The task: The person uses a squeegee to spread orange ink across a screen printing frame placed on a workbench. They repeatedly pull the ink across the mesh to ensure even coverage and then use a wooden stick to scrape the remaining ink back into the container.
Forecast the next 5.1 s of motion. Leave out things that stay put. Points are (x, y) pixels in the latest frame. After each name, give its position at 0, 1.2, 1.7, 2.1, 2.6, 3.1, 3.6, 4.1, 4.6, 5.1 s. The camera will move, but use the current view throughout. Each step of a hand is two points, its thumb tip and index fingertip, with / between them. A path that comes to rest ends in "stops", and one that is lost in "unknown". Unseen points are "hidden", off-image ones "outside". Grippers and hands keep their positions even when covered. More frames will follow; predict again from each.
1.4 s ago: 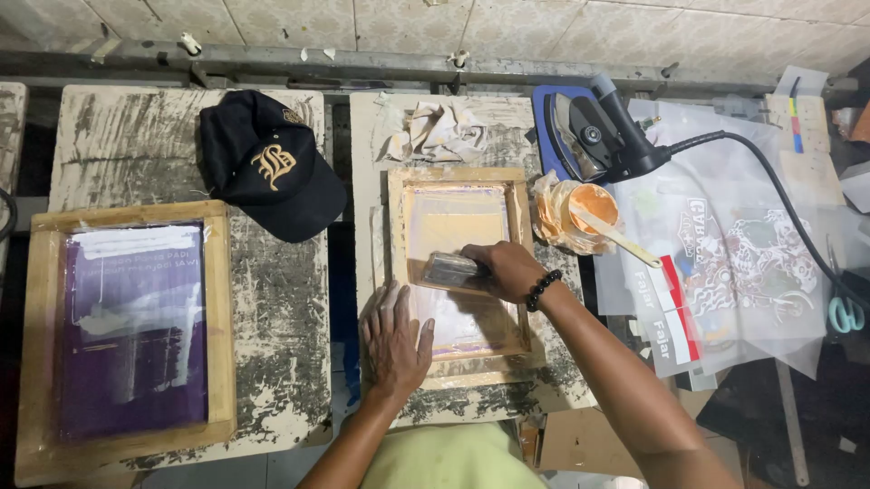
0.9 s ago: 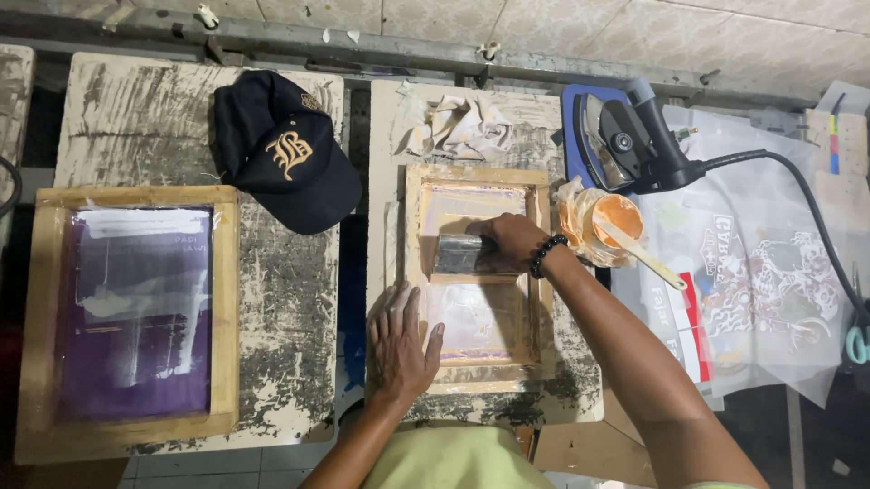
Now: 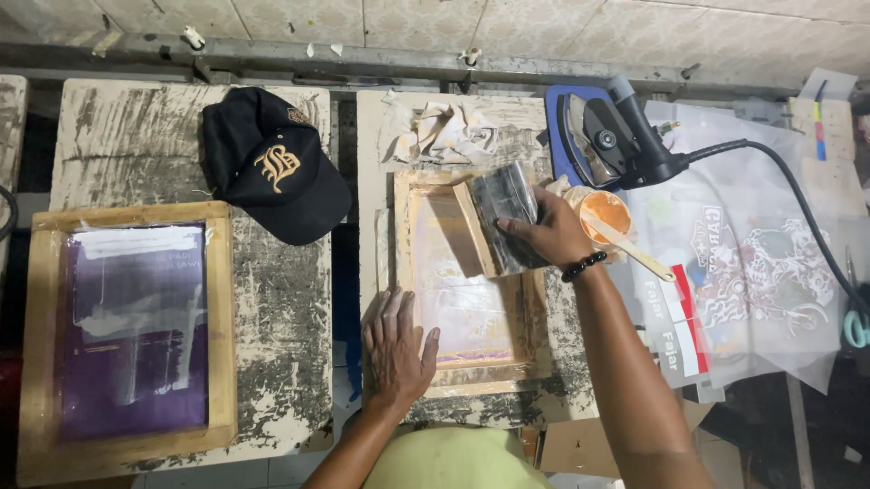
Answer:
gray ink-stained squeegee: (500, 220) (521, 287) (530, 287) (521, 293) (515, 297) (520, 302) (546, 314) (550, 324) (538, 293) (529, 289)
left hand: (435, 330)/(411, 293) (460, 323)/(457, 325) (436, 375)/(474, 322) (431, 389)/(475, 333) (420, 356)/(483, 313) (428, 313)/(487, 273) (450, 302)/(479, 240) (465, 292)/(479, 251) (441, 319)/(467, 272) (449, 364)/(491, 325)
right hand: (501, 223)/(506, 199) (525, 292)/(534, 294) (546, 272)/(541, 271) (533, 276)/(540, 277) (535, 280)/(527, 279) (537, 284)/(533, 283) (572, 299)/(567, 295) (577, 308)/(570, 301) (537, 318)/(545, 299) (549, 320)/(536, 300)

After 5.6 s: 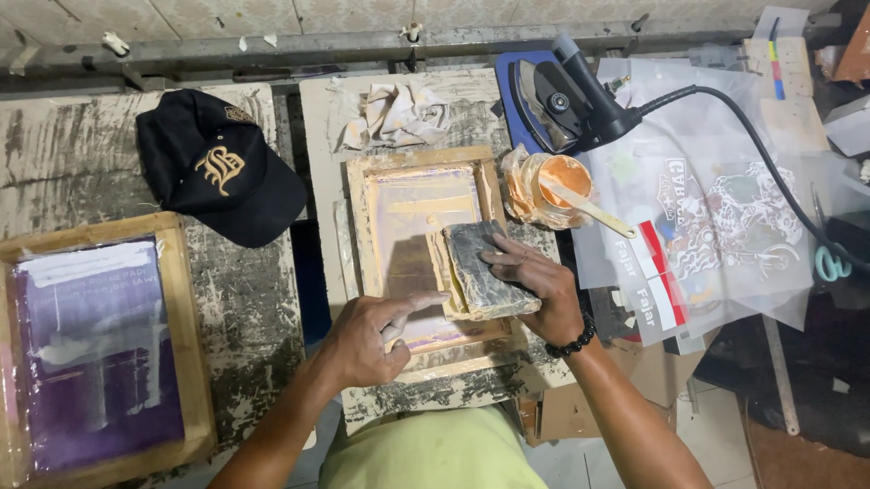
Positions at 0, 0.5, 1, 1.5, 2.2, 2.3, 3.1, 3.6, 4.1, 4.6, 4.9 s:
gray ink-stained squeegee: (484, 270) (492, 274) (527, 272) (529, 282) (536, 293) (535, 291) (460, 200) (433, 201) (443, 249) (445, 226) (435, 210)
left hand: (397, 354)/(440, 301) (397, 306)/(439, 262) (399, 301)/(423, 227) (416, 275)/(409, 216) (425, 285)/(426, 236) (421, 276)/(428, 251) (408, 311)/(410, 283) (406, 311)/(407, 282) (401, 316)/(404, 281) (402, 318)/(405, 287) (403, 318)/(402, 290)
right hand: (480, 294)/(490, 279) (496, 284)/(495, 282) (526, 291)/(535, 281) (522, 306)/(541, 293) (531, 312)/(554, 299) (531, 310)/(554, 298) (461, 211)/(456, 189) (433, 207)/(427, 200) (444, 253)/(432, 242) (451, 239)/(442, 224) (432, 214)/(429, 212)

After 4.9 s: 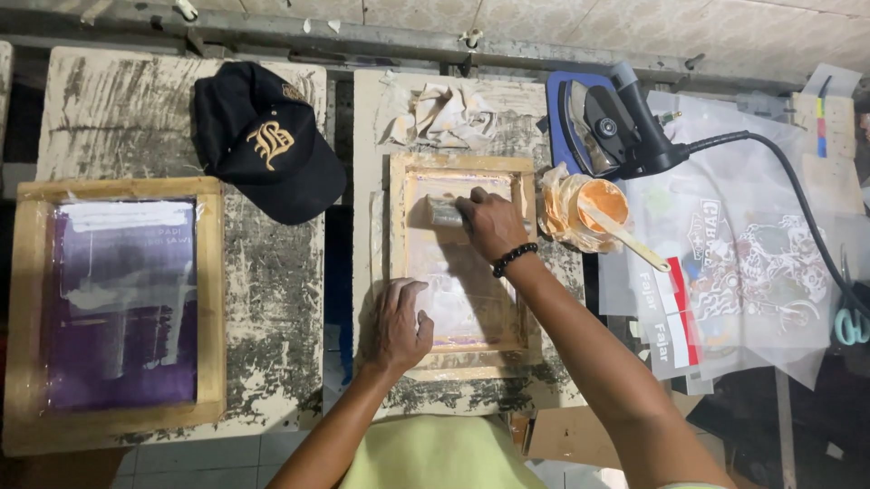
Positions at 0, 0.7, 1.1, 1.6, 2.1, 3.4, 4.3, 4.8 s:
gray ink-stained squeegee: (469, 213) (475, 250) (466, 229) (468, 248) (465, 217) (472, 225) (473, 214) (475, 228)
right hand: (465, 217)/(463, 214) (480, 249)/(469, 246) (464, 234)/(462, 233) (463, 256)/(452, 245) (464, 227)/(465, 224) (478, 237)/(473, 223) (482, 219)/(472, 208) (483, 234)/(472, 227)

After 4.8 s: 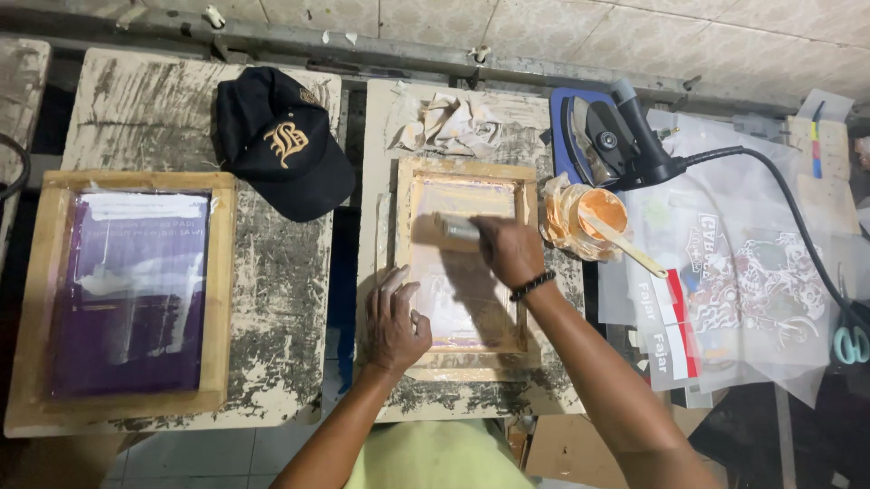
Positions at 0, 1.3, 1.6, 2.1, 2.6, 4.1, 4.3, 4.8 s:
gray ink-stained squeegee: (477, 231) (470, 198) (472, 251) (473, 256) (465, 244) (473, 229) (468, 269) (467, 215)
right hand: (484, 237)/(473, 230) (474, 206)/(472, 205) (474, 260)/(476, 257) (475, 263)/(472, 256) (469, 253)/(466, 251) (467, 234)/(460, 225) (465, 272)/(456, 267) (475, 229)/(470, 223)

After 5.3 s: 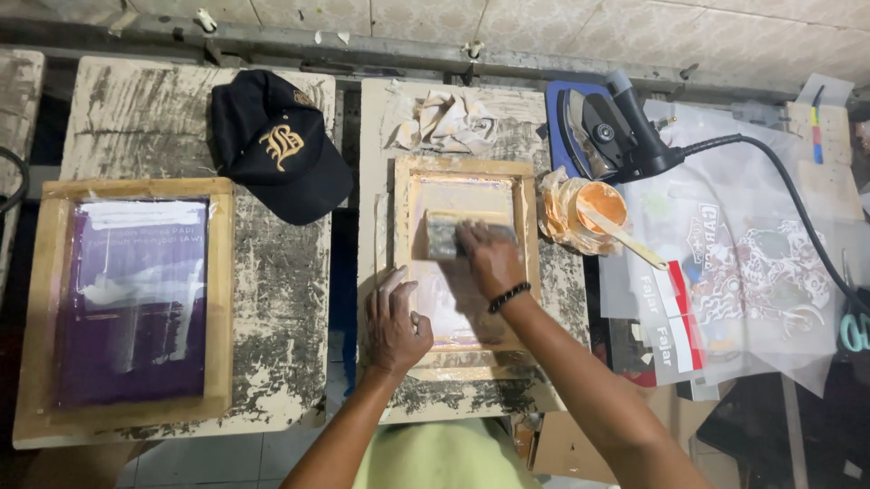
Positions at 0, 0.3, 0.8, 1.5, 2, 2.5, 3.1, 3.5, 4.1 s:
gray ink-stained squeegee: (469, 235) (473, 235) (469, 252) (477, 210) (471, 246) (474, 240) (472, 253) (469, 264) (468, 248)
right hand: (465, 242)/(459, 234) (482, 242)/(478, 239) (473, 259)/(469, 258) (482, 216)/(480, 215) (477, 256)/(469, 245) (482, 249)/(476, 243) (477, 263)/(477, 258) (469, 267)/(457, 259) (473, 255)/(471, 256)

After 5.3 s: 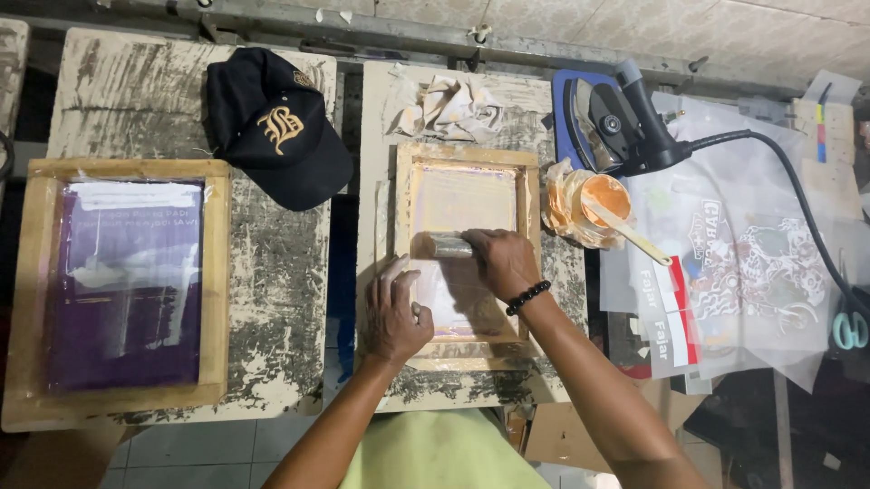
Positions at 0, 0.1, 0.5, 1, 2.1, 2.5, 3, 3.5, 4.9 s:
gray ink-stained squeegee: (472, 247) (477, 235) (471, 256) (471, 221) (470, 210) (474, 223) (475, 184) (477, 239) (473, 231)
right hand: (476, 254)/(472, 250) (481, 237)/(470, 232) (478, 260)/(466, 254) (478, 225)/(473, 225) (477, 218)/(473, 213) (477, 232)/(466, 219) (482, 192)/(474, 183) (485, 242)/(472, 232) (471, 241)/(464, 227)

